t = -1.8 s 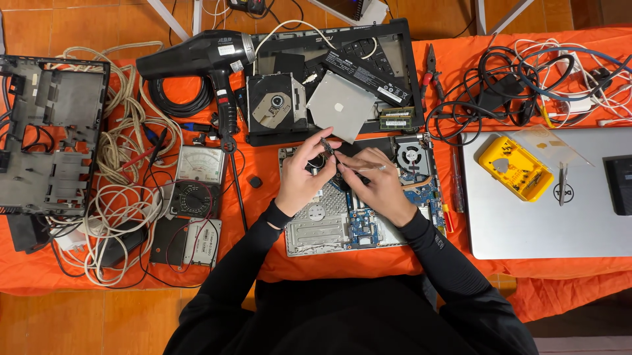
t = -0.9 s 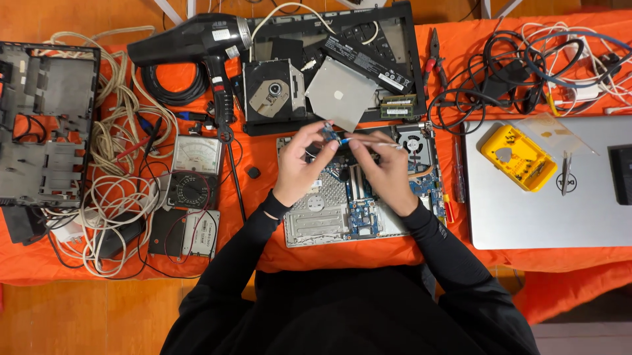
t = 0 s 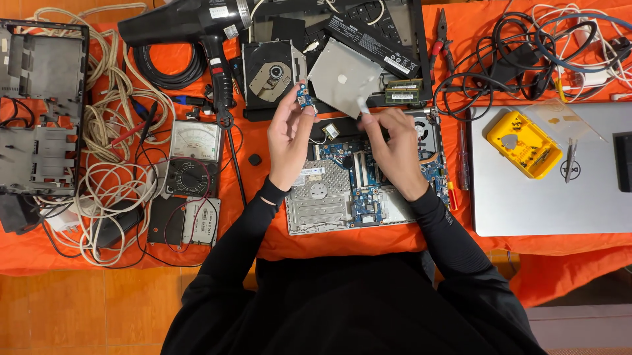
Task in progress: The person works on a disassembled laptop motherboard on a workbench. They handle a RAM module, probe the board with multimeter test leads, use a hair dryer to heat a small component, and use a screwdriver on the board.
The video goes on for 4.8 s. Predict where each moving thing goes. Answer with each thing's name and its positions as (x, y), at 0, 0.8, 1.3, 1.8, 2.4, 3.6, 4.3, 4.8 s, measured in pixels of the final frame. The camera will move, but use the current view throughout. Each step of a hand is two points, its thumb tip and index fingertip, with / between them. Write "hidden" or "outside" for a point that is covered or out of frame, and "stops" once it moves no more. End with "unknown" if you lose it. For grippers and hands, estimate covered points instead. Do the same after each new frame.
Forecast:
small blue circuit board: (304, 97) (317, 102) (341, 118) (341, 119) (341, 124) (344, 129) (336, 122) (337, 128)
white ribbon cable with blue tip: (363, 106) (336, 88) stops
left hand: (312, 112)/(300, 82) (322, 117)/(311, 86) (343, 139)/(338, 99) (344, 139)/(337, 97) (346, 142)/(342, 103) (349, 146)/(353, 105) (333, 133)/(333, 105) (328, 138)/(324, 101)
right hand: (370, 117)/(370, 124) (361, 121)/(357, 99) (346, 133)/(350, 120) (350, 133)/(352, 120) (351, 135)/(352, 123) (349, 140)/(356, 135) (354, 134)/(359, 115) (345, 145)/(348, 126)

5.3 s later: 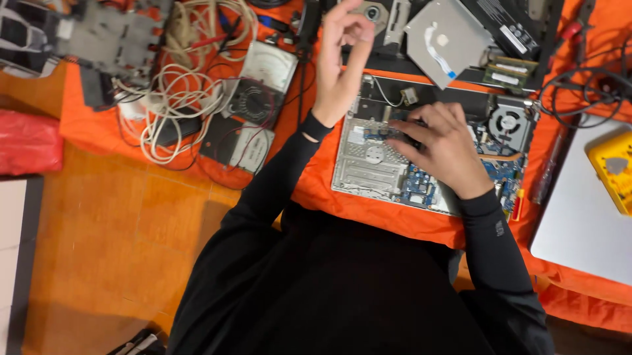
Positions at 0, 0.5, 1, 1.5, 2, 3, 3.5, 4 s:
small blue circuit board: (385, 133) (385, 125) (373, 142) stops
red multimeter probe: (202, 43) (266, 66) (335, 91) (410, 118) (395, 128) (351, 133) (352, 137) (350, 138)
black multimeter probe: (234, 31) (230, 24) (227, 17) hidden hidden (405, 160) (401, 162) (399, 163)
left hand: (368, 35)/(359, 3) (231, 16)/(218, 6) (234, 38)/(229, 24) (422, 123)/(441, 103) (391, 123)/(417, 114) (353, 134)/(357, 134) (352, 140)/(360, 139) (351, 137)/(361, 141)
right hand: (390, 148)/(394, 126) (399, 135)/(400, 117) (406, 129)/(410, 101) (434, 117)/(448, 92) (427, 124)/(429, 105) (385, 153)/(384, 164) (381, 158)/(382, 161) (380, 159)/(382, 162)

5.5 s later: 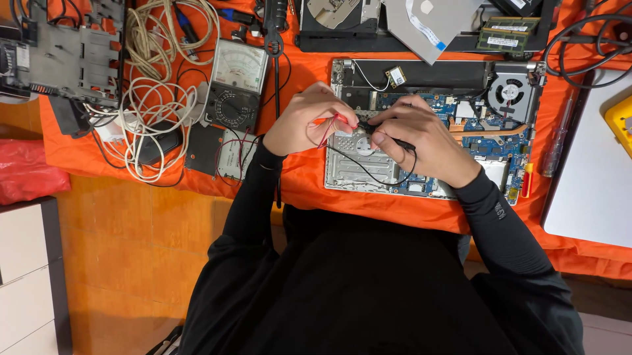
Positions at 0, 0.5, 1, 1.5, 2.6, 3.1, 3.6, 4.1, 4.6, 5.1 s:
red multimeter probe: (342, 119) (341, 119) (340, 118) (332, 103) (335, 104) (338, 107) stops
black multimeter probe: (395, 140) (394, 140) (396, 140) (413, 136) (400, 134) (400, 132) (399, 129) (415, 123) (407, 118) (411, 117)
left hand: (344, 120)/(350, 123) (343, 121)/(350, 124) (346, 126)/(352, 122) (343, 111)/(339, 106) (349, 110)/(337, 100) (355, 117)/(341, 107) (355, 120)/(346, 111) (357, 123)/(348, 111) (358, 123)/(348, 109) (360, 122)/(354, 110)
right hand: (373, 142)/(380, 143) (373, 143)/(379, 143) (374, 141)/(380, 142) (388, 137)/(386, 140) (383, 132)/(387, 126) (387, 132)/(387, 125) (381, 131)/(384, 122) (389, 126)/(382, 132) (383, 121)/(380, 128) (386, 119)/(383, 129)

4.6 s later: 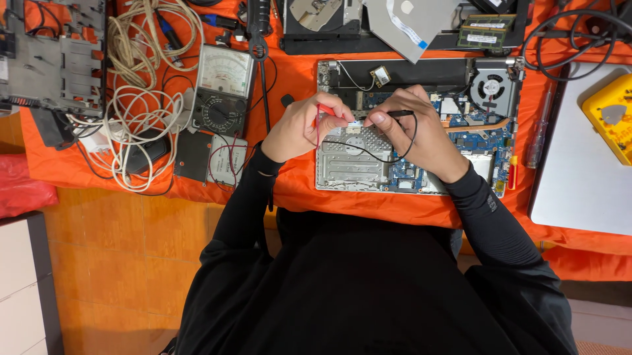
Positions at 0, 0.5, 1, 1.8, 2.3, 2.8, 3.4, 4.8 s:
red multimeter probe: (328, 109) (331, 109) (329, 108) (323, 97) (329, 96) (346, 121) hidden (100, 32)
black multimeter probe: (395, 114) (400, 112) (397, 111) (387, 121) (384, 114) (383, 90) (369, 87) outside
left hand: (348, 121)/(337, 107) (350, 120)/(343, 108) (348, 120)/(340, 106) (335, 107)/(326, 99) (335, 103)/(341, 85) (350, 117)/(353, 107) (354, 129)/(378, 123) (547, 183)/(612, 183)
right hand: (372, 117)/(369, 125) (375, 116)/(373, 126) (374, 115)/(371, 124) (365, 124)/(365, 107) (370, 129)/(364, 122) (372, 112)/(372, 74) (368, 113)/(355, 60) (225, 271)/(233, 262)

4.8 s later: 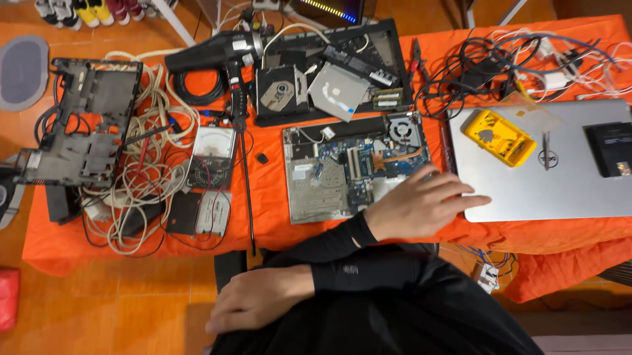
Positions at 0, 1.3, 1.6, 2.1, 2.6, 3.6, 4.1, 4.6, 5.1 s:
small blue circuit board: (318, 172) (318, 172) (315, 163) (311, 151) (190, 107) (180, 105) (248, 115) (274, 120) (277, 116)
black hair dryer: (219, 50) (219, 50) (219, 50) (219, 50) (219, 50) outside (391, 132) (401, 165) (388, 171)
left hand: (452, 204)/(483, 192) (444, 216)/(471, 202) (329, 160)/(319, 149) (322, 151)/(311, 149) (214, 116)/(205, 102) (203, 109)/(205, 114) (269, 113)/(262, 118) (296, 117)/(296, 121) (297, 113)/(300, 117)
right hand: (217, 332)/(224, 331) (227, 330)/(235, 328) (284, 299)/(277, 293) (347, 194)/(344, 193) (255, 84)/(265, 73) (282, 75)/(298, 56) (384, 175)/(384, 181) (389, 183)/(386, 179) (377, 185)/(374, 185)

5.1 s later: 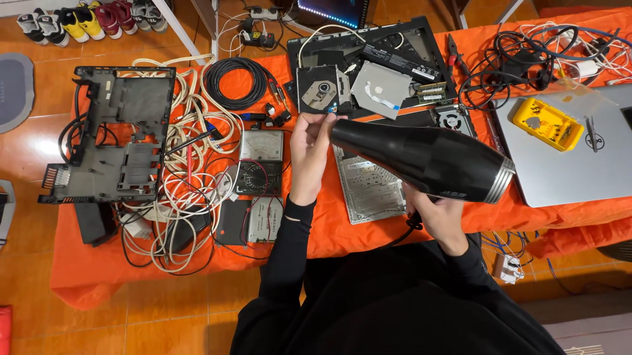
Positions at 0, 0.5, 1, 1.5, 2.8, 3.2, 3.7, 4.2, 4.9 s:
small blue circuit board: (332, 109) (332, 107) (334, 116) (334, 112) (331, 119) (324, 117) (319, 121) (316, 119) (321, 113)
left hand: (328, 117)/(329, 122) (337, 124)/(329, 101) (339, 126)/(334, 112) (336, 123)/(331, 109) (338, 122)/(329, 100) (323, 117)/(318, 97) (300, 116)/(300, 97) (297, 115)/(304, 99) (325, 116)/(321, 98)

